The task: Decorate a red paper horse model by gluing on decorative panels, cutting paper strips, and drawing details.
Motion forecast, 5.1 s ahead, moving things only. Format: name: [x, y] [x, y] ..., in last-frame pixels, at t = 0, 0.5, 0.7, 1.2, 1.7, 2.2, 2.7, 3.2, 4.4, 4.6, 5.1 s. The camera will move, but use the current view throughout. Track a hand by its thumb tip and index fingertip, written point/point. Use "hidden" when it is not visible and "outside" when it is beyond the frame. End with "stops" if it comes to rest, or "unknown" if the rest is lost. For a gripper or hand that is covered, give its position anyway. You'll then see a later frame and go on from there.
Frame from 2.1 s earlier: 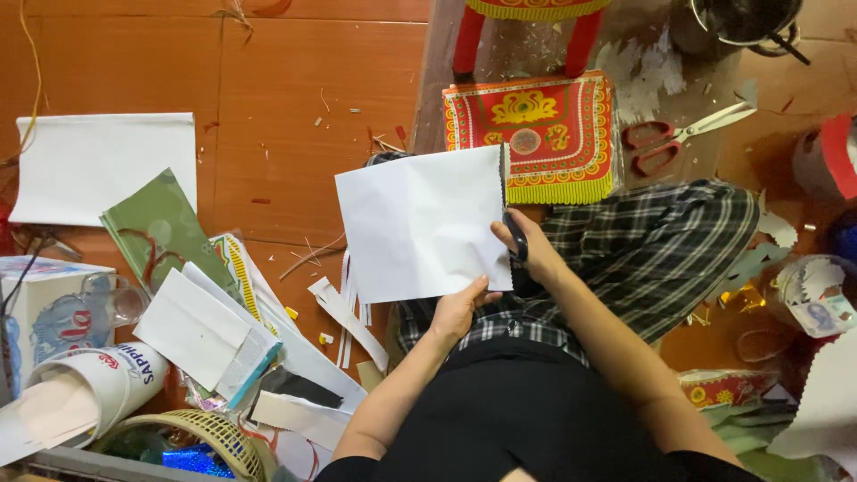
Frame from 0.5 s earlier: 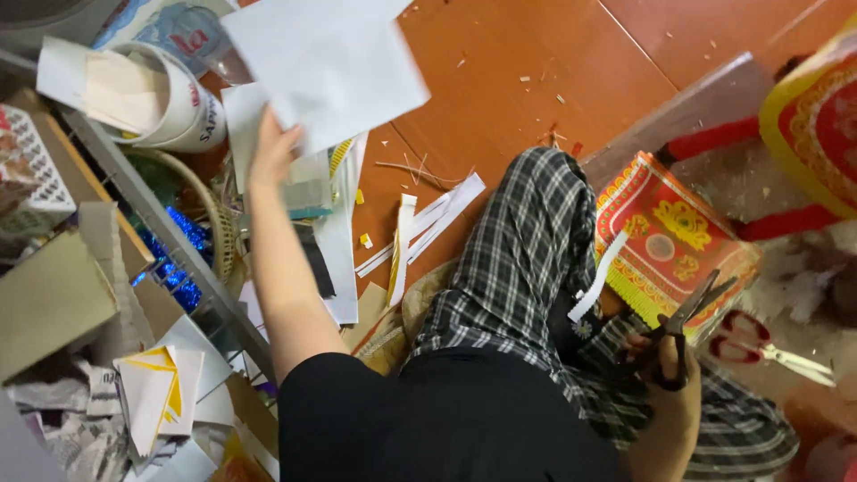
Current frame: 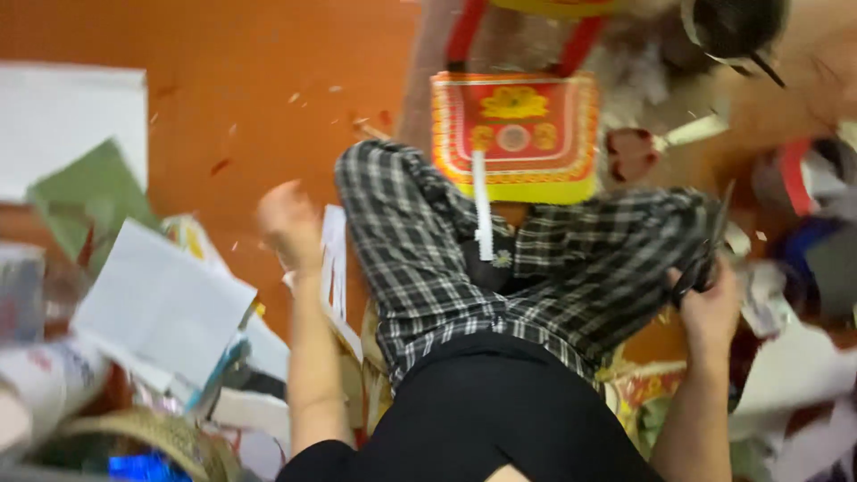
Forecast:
blue zigzag paper strip: hidden hidden hidden hidden hidden hidden hidden [542, 198] [546, 218] [625, 264] [611, 253]
blue zigzag paper strip: hidden hidden hidden hidden hidden hidden hidden [501, 223] [482, 172] [322, 164] [314, 174]
bunch of blue and white paper strips: [481, 204] [487, 197] [514, 197] [507, 201] [515, 216] [523, 209] [532, 203] [608, 291] [719, 387] stops
left hand: [299, 205]/[297, 190] [488, 168]/[485, 129] [517, 173]/[520, 151] [525, 184]/[521, 178] [508, 183]/[507, 178] [494, 181]/[496, 161] [496, 165]/[502, 163] [492, 163]/[487, 163] [410, 142]/[417, 118] [272, 119]/[264, 84] [349, 149]/[339, 139]
right hand: [670, 277]/[709, 256] [620, 341]/[618, 346] [565, 218]/[574, 207] [502, 196]/[510, 193] [524, 196]/[528, 186] [536, 189]/[530, 183] [549, 187]/[539, 189] [593, 246]/[588, 248] [591, 210]/[583, 194] [655, 214]/[634, 204] [638, 215]/[622, 206]

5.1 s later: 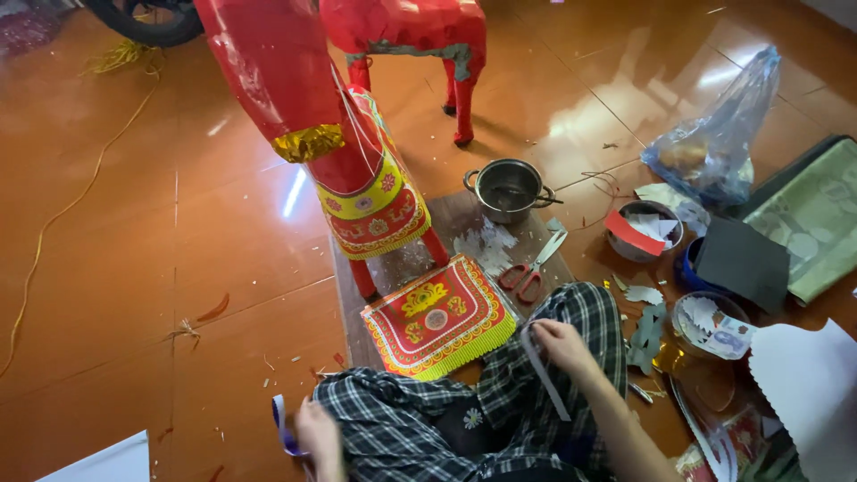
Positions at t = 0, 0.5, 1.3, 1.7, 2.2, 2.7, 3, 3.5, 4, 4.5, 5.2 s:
blue zigzag paper strip: [542, 368] [438, 361] [425, 310] [410, 252] [335, 177] [330, 156] [344, 162] [342, 185] [339, 184] [328, 183] [326, 189]
blue zigzag paper strip: [284, 428] [266, 407] stops
left hand: [317, 399]/[309, 395] [439, 376]/[438, 356] [352, 357]/[358, 350] [290, 334]/[293, 322] [104, 256]/[120, 255] [121, 219]/[143, 223] [193, 196]/[207, 199] [290, 150]/[293, 154] [298, 134]/[301, 136] [307, 132]/[307, 130] [273, 99]/[268, 89]
right hand: [535, 329]/[524, 330] [448, 366]/[450, 364] [500, 272]/[494, 272] [521, 193]/[520, 190] [541, 111]/[545, 114] [520, 93]/[524, 97] [484, 106]/[485, 110] [357, 118]/[363, 125] [355, 116]/[361, 126] [356, 122]/[360, 122] [378, 154]/[374, 156]

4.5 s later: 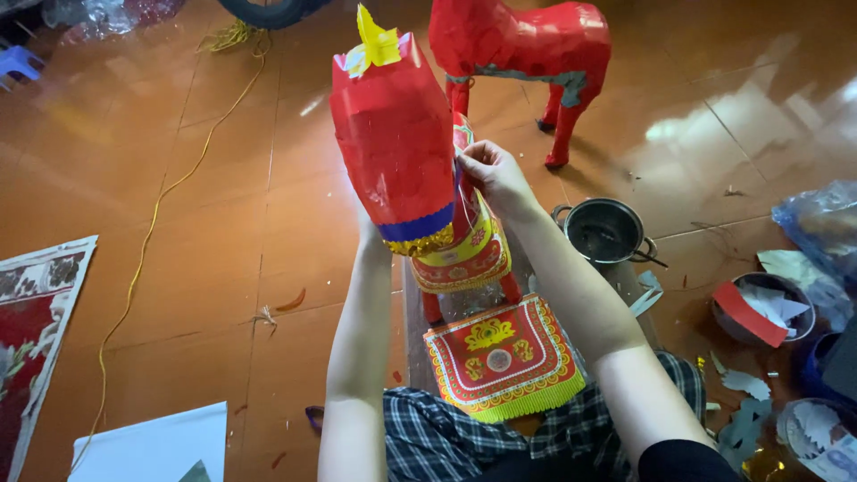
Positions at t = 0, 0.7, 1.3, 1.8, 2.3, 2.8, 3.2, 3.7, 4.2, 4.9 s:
white fringed paper tassel: hidden hidden hidden outside outside [444, 419] [522, 390] [519, 397] [521, 396] [568, 254]
white fringed paper tassel: hidden hidden hidden hidden outside outside outside outside outside [394, 384]
left hand: [407, 172]/[407, 169] [381, 140]/[378, 128] [270, 336]/[265, 328] outside [358, 448]/[365, 436] outside/[385, 459] outside outside [324, 459]/[322, 468] [398, 388]/[397, 381]
right hand: [456, 154]/[460, 153] [470, 186]/[466, 186] [592, 292]/[594, 295] [603, 337]/[609, 337] [520, 367]/[518, 368] [488, 353]/[486, 353] [525, 378]/[531, 376] [522, 391]/[525, 391] [521, 391]/[520, 384] [572, 250]/[570, 247]

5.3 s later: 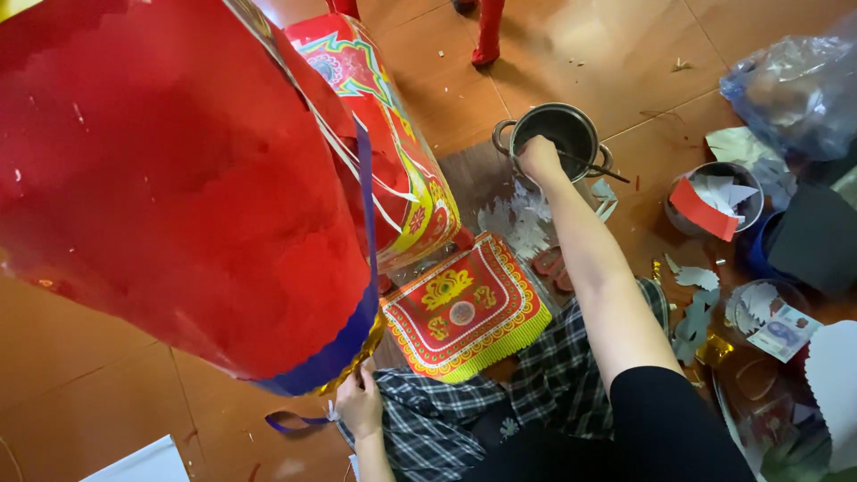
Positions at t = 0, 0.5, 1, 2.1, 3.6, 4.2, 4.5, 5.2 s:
white fringed paper tassel: [525, 181] [553, 202] [513, 270] [401, 386] [297, 351] [318, 365] [327, 344] [346, 340]
white fringed paper tassel: [341, 399] [358, 374] [421, 349] [484, 397] [379, 376] [377, 358] [370, 304] [362, 262]
left hand: [363, 369]/[358, 369] [364, 370]/[359, 363] [428, 326]/[426, 312] [407, 362]/[403, 331] [243, 334]/[211, 306] [228, 384]/[169, 340] [249, 356]/[178, 327] [288, 332]/[250, 311]
right hand: [523, 156]/[523, 158] [553, 179]/[552, 177] [516, 257]/[505, 239] [473, 309]/[454, 310] [335, 262]/[322, 240] [386, 293]/[327, 285] [383, 287]/[332, 275] [402, 297]/[375, 258]

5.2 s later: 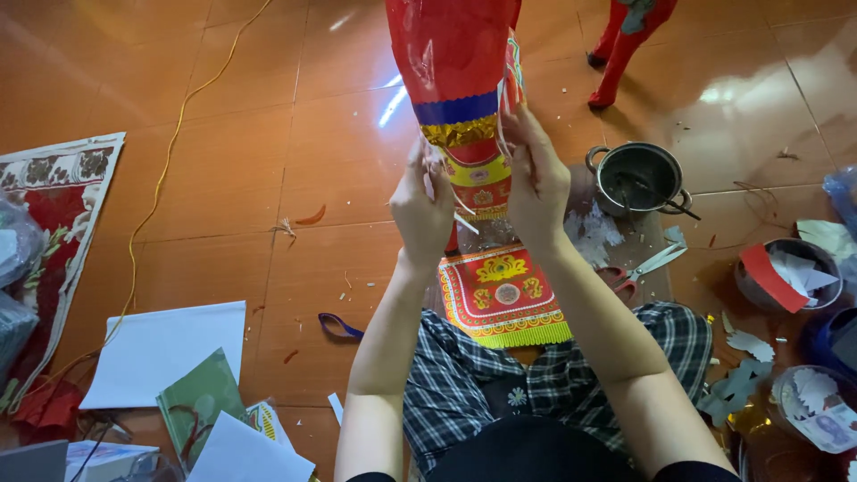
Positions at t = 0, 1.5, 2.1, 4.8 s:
white fringed paper tassel: [455, 208] [393, 223] stops
white fringed paper tassel: [503, 120] [353, 205] stops
left hand: [434, 165]/[424, 134] [453, 351]/[455, 346] [453, 353]/[452, 346] unknown
right hand: [523, 144]/[521, 103] [704, 414]/[710, 415] [709, 359]/[718, 347] outside

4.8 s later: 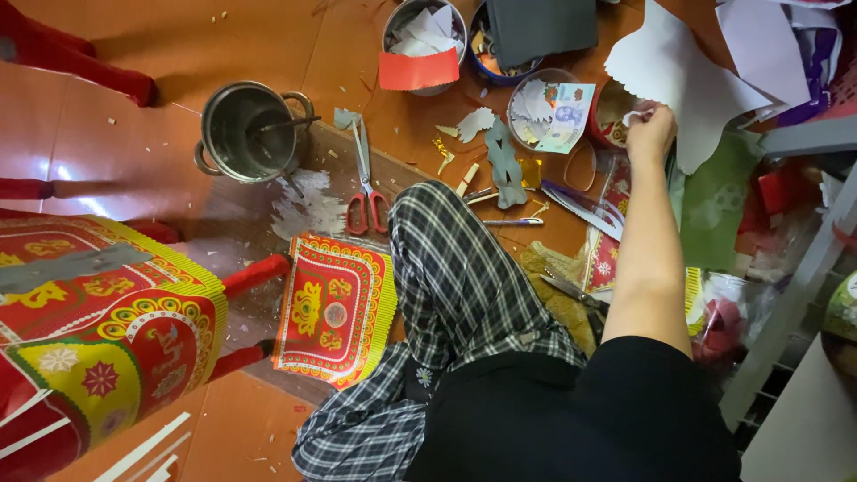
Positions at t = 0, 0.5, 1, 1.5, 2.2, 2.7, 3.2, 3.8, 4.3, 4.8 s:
small round paper flower: [633, 119] [553, 178] [461, 245] [344, 330] [247, 133] [258, 133] [268, 145] [238, 269] [289, 300] [274, 317]
small round paper flower: hidden hidden hidden [342, 342] [311, 404] [314, 395] [312, 395] [287, 315] [260, 319] [269, 329]
white scalloped-edge paper sheet: [680, 80] [675, 56] stops
right hand: [631, 114]/[633, 108] [608, 125]/[629, 104] [565, 123]/[568, 125] [348, 334]/[342, 334] [250, 130]/[244, 125] [250, 128]/[253, 128] [264, 137]/[265, 137] [252, 265]/[236, 263] [267, 320]/[257, 327] [283, 328]/[259, 344]

